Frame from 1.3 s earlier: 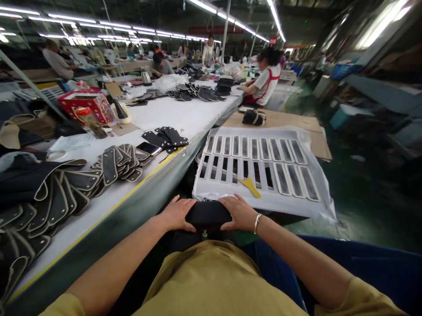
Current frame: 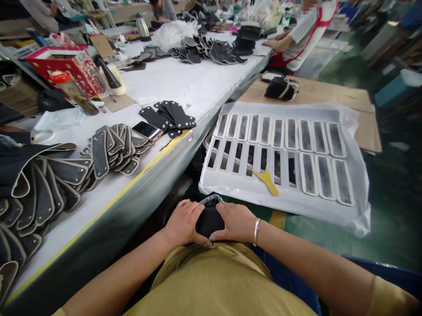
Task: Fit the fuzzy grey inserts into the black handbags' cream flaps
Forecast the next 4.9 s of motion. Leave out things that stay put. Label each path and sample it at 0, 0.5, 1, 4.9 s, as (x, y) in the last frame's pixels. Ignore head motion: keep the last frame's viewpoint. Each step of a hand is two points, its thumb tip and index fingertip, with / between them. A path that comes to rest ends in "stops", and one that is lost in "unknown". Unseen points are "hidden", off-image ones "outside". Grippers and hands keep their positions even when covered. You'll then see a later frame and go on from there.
black handbag with studded base: (210, 220) (209, 216) (225, 228) hidden
left hand: (211, 247)/(205, 210) (211, 236)/(206, 209) (210, 218)/(208, 206) unknown
right hand: (211, 238)/(218, 214) (209, 226)/(217, 211) (237, 195)/(236, 204) unknown

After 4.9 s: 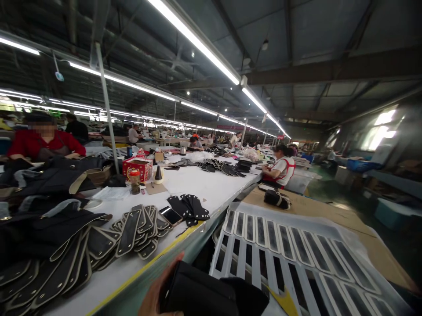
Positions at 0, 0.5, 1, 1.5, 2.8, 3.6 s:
black handbag with studded base: hidden (184, 293) (123, 283) (188, 257) outside outside

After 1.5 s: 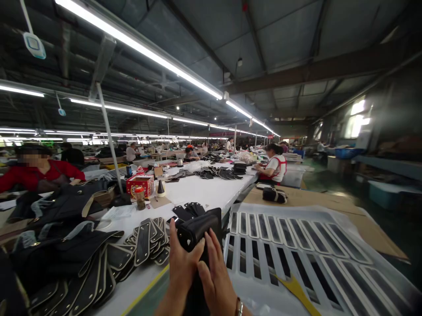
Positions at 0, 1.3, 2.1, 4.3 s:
black handbag with studded base: (199, 241) outside (231, 289) outside
left hand: (200, 236)/(173, 219) (227, 283)/(230, 278) (222, 276)/(223, 271) outside/(170, 303)
right hand: (201, 261)/(208, 233) (243, 283)/outside (235, 279)/(236, 280) outside

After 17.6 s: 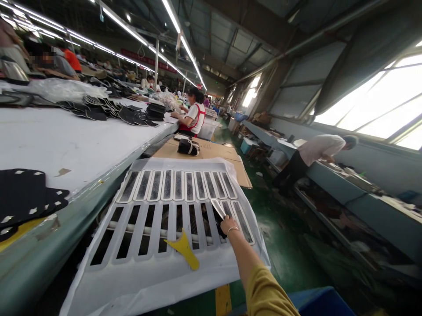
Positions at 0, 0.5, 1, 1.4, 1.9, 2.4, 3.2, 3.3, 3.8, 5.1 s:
fuzzy grey insert with cream rim and black lining: (220, 212) (211, 213) (182, 217) hidden hidden hidden hidden hidden hidden hidden

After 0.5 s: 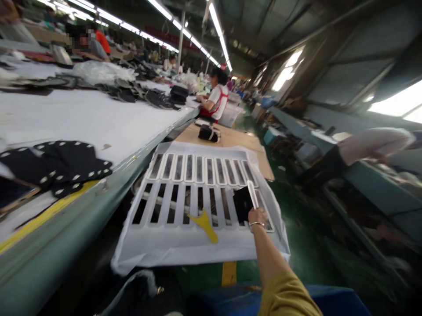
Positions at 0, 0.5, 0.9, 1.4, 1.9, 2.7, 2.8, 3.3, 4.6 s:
fuzzy grey insert with cream rim and black lining: (235, 195) (220, 189) outside outside outside outside outside outside outside

